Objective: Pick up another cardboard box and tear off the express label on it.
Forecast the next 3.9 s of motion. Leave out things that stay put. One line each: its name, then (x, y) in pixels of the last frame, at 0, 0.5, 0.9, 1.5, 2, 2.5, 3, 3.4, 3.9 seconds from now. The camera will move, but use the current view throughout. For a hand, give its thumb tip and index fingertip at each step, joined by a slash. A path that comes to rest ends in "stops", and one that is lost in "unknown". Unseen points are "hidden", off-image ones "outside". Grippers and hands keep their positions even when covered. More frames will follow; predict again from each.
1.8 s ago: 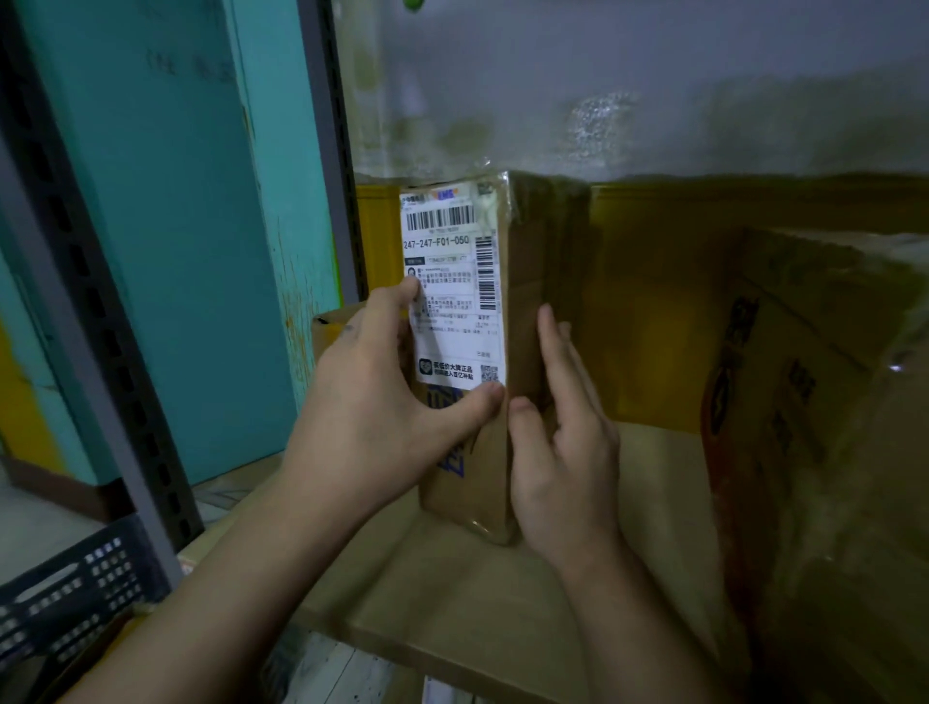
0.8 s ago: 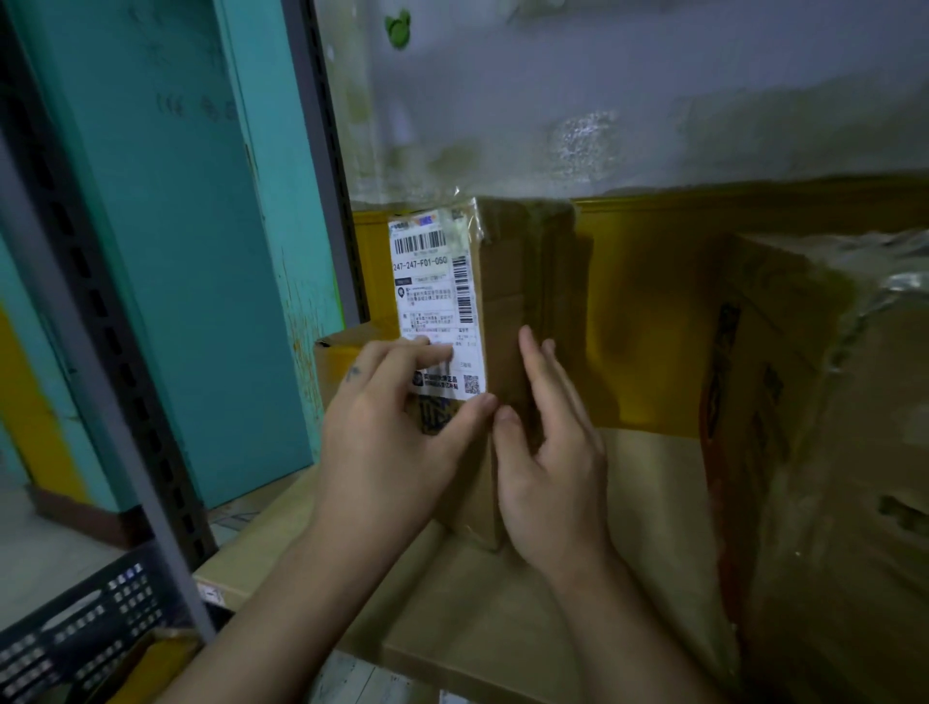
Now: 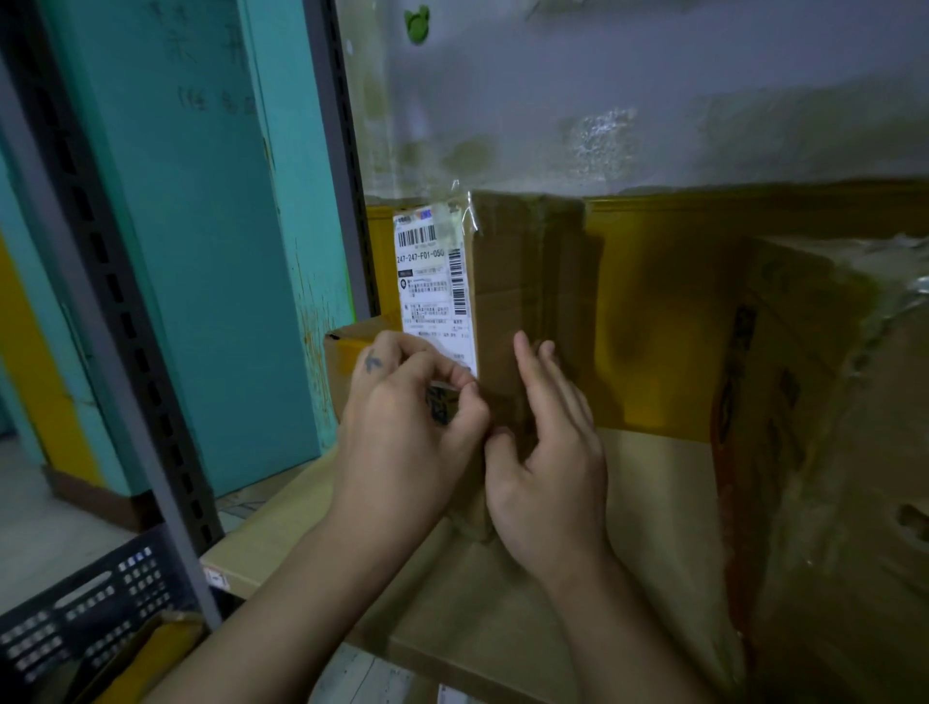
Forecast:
left hand: (472, 386)/(468, 389) (443, 378)/(449, 384) (449, 377)/(451, 383) (467, 386)/(460, 385) (466, 383)/(462, 392) (454, 388)/(456, 392) (456, 391)/(459, 389) (451, 390)/(457, 395) (457, 388)/(464, 396)
right hand: (500, 431)/(519, 333) (475, 433)/(497, 339) (428, 447)/(523, 324) (437, 445)/(522, 327) (436, 444)/(527, 327) (438, 443)/(522, 331) (435, 449)/(514, 335) (439, 456)/(513, 337) (446, 453)/(505, 337)

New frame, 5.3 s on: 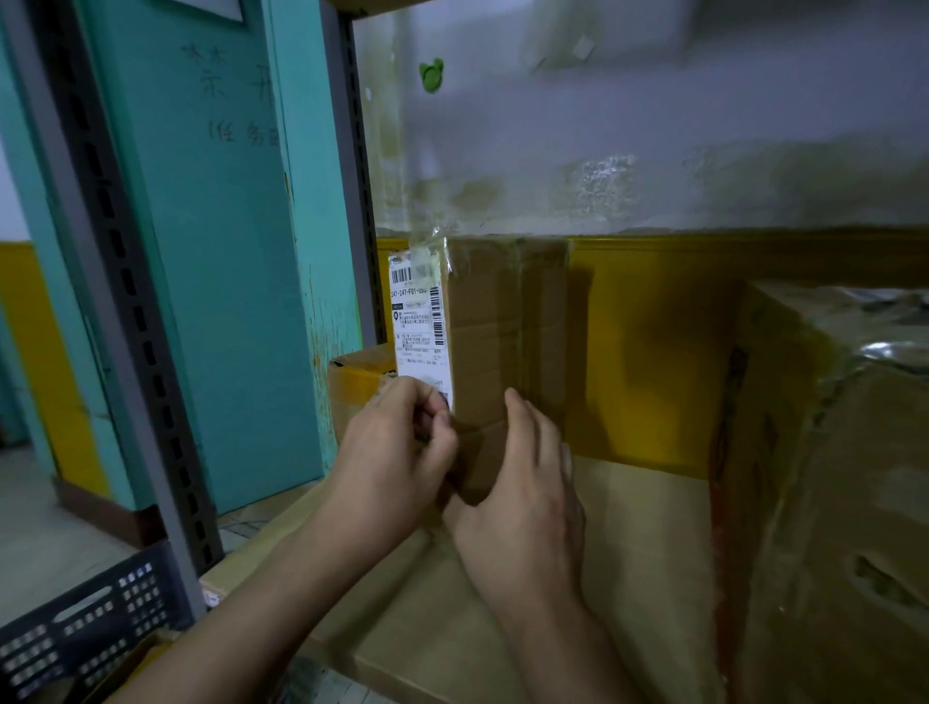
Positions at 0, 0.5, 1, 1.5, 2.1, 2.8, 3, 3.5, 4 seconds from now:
left hand: (441, 415)/(447, 421) (461, 413)/(456, 412) (459, 406)/(455, 419) (461, 413)/(460, 419) (457, 406)/(459, 417) (453, 410)/(456, 416) (453, 412)/(456, 419) (450, 430)/(451, 432) (441, 430)/(447, 433)
right hand: (441, 477)/(506, 377) (443, 469)/(517, 374) (441, 472)/(512, 375) (440, 471)/(512, 375) (442, 469)/(505, 378) (434, 475)/(496, 385) (432, 482)/(500, 398) (431, 473)/(546, 372) (430, 469)/(535, 371)

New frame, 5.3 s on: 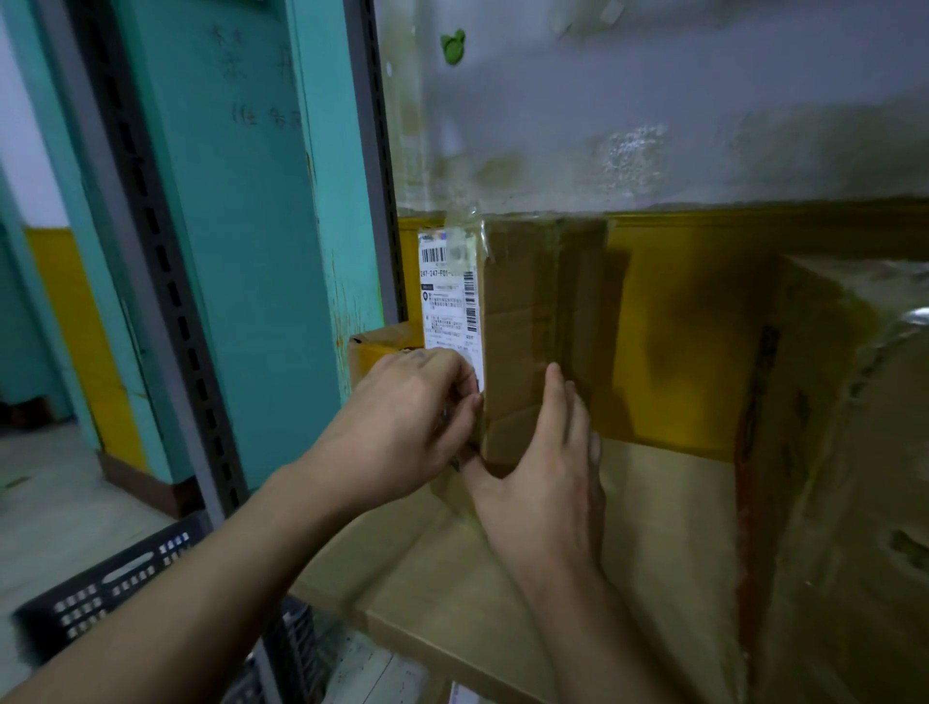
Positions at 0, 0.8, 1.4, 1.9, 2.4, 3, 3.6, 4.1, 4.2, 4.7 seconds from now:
tall cardboard box with blue lettering: (507, 382) (508, 382) (515, 384) (515, 382) (538, 374) stops
white express label: (451, 311) (454, 307) (460, 311) (463, 306) (481, 301) (496, 306) (493, 309) (502, 310) stops
left hand: (475, 397)/(469, 402) (471, 395)/(456, 391) (505, 426)/(469, 386) (501, 399)/(469, 396) (502, 392)/(477, 400) (516, 388)/(483, 396) (497, 388)/(457, 391) (490, 387)/(460, 401) (490, 386)/(460, 402) (480, 373)/(455, 385)
right hand: (456, 446)/(554, 358) (447, 440)/(556, 343) (458, 447)/(551, 354) (464, 442)/(565, 346) (433, 444)/(594, 346) (474, 415)/(619, 342) (480, 426)/(609, 339) (488, 430)/(617, 346) (487, 432)/(612, 343) (493, 433)/(602, 350)

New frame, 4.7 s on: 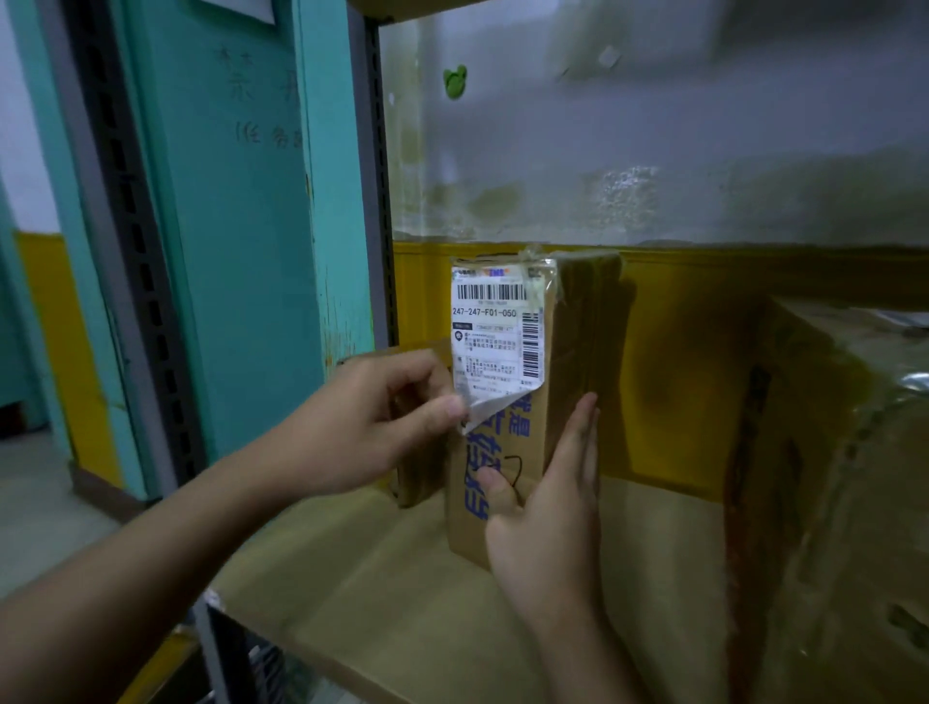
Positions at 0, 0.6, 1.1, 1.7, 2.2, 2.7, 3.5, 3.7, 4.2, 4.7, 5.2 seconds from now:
tall cardboard box with blue lettering: (530, 414) (524, 420) (540, 412) (524, 418) (513, 420) (508, 421) (490, 410) (496, 406) (499, 421) stops
white express label: (496, 341) (496, 337) (529, 322) (504, 334) (506, 329) (510, 330) (508, 301) (487, 275) (483, 281) (488, 275) (472, 281)
left hand: (466, 408)/(440, 418) (493, 432)/(470, 423) (501, 404)/(483, 407) (464, 399)/(438, 391) (455, 385)/(436, 380) (520, 436)/(485, 331) (487, 373)/(458, 353) (497, 337)/(470, 327) (493, 317)/(475, 312) (492, 298)/(472, 304) (474, 268)/(432, 282)
right hand: (479, 466)/(591, 386) (469, 458)/(594, 386) (469, 449)/(614, 387) (469, 460)/(593, 385) (466, 467)/(584, 384) (465, 460)/(591, 387) (450, 436)/(586, 369) (458, 424)/(589, 338) (446, 348)/(552, 244) (443, 342)/(555, 251) (439, 343)/(553, 251)

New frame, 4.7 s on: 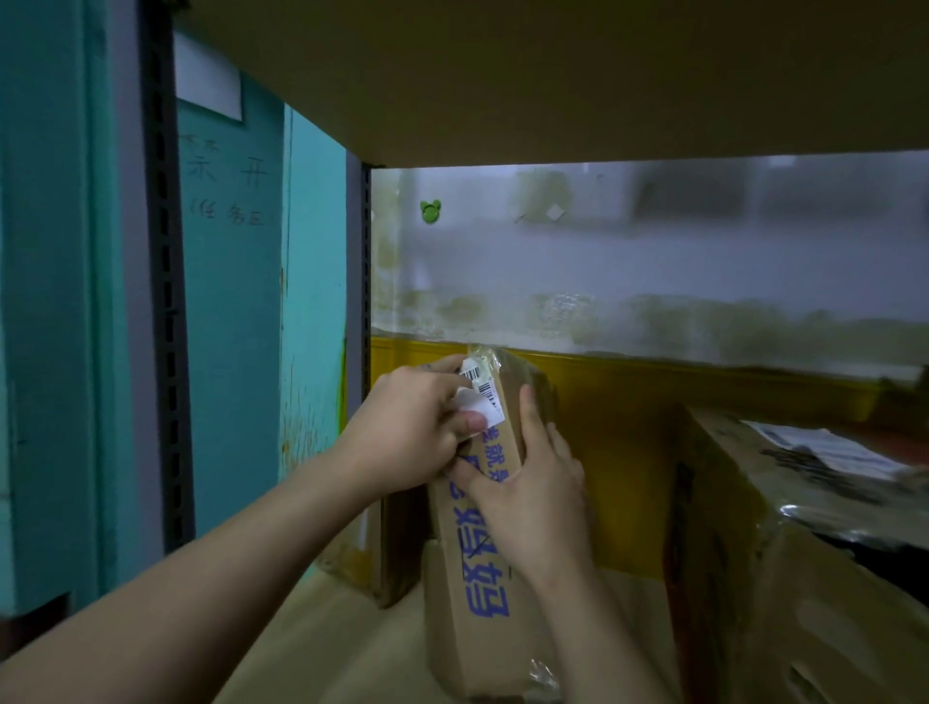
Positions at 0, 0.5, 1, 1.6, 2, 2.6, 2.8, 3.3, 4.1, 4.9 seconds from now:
tall cardboard box with blue lettering: (498, 523) (496, 523) (489, 523) (493, 520) (498, 515) (485, 519) (484, 521) (521, 549) (520, 561) (516, 568)
white express label: (482, 396) (466, 398) (440, 391) (436, 377) (442, 372) (421, 372) (418, 373) (440, 392) (412, 420) (455, 399)
left hand: (486, 417)/(467, 419) (468, 388)/(431, 397) (451, 374)/(444, 381) (446, 357)/(442, 370) (443, 336)/(442, 353) (413, 329)/(412, 355) (405, 327)/(394, 361) (427, 344)/(436, 368) (430, 496)/(416, 452) (463, 412)/(454, 421)
right hand: (446, 454)/(533, 377) (443, 455)/(531, 376) (438, 461)/(521, 377) (442, 460)/(523, 376) (446, 457)/(530, 377) (433, 462)/(507, 381) (431, 464)/(506, 380) (467, 487)/(536, 395) (461, 492)/(524, 406) (464, 472)/(509, 450)

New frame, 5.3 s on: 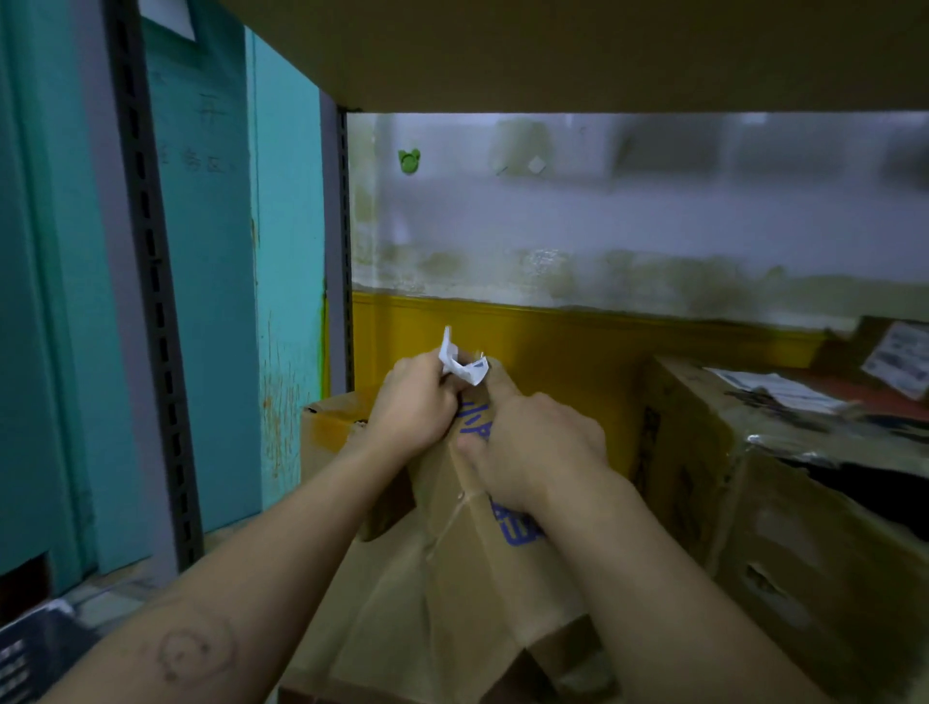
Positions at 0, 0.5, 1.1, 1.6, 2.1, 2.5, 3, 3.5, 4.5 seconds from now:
tall cardboard box with blue lettering: (496, 530) (521, 534) (530, 532) (532, 526) (543, 526) (550, 527) (567, 527) stops
white express label: (463, 363) (473, 386) (480, 386) (481, 388) (492, 386) (497, 387) (520, 391) (524, 388) (538, 384)
left hand: (455, 374)/(467, 374) (469, 399)/(467, 414) (479, 390)/(472, 403) (485, 390)/(477, 405) (501, 386)/(481, 403) (512, 386)/(497, 403) (539, 391)/(521, 406) (539, 394)/(521, 401) (547, 401)/(535, 404)
right hand: (458, 426)/(485, 363) (452, 506)/(494, 419) (463, 495)/(506, 427) (471, 493)/(509, 431) (478, 485)/(516, 431) (484, 485)/(519, 423) (505, 478)/(537, 433) (505, 475)/(543, 423) (510, 480)/(545, 422)

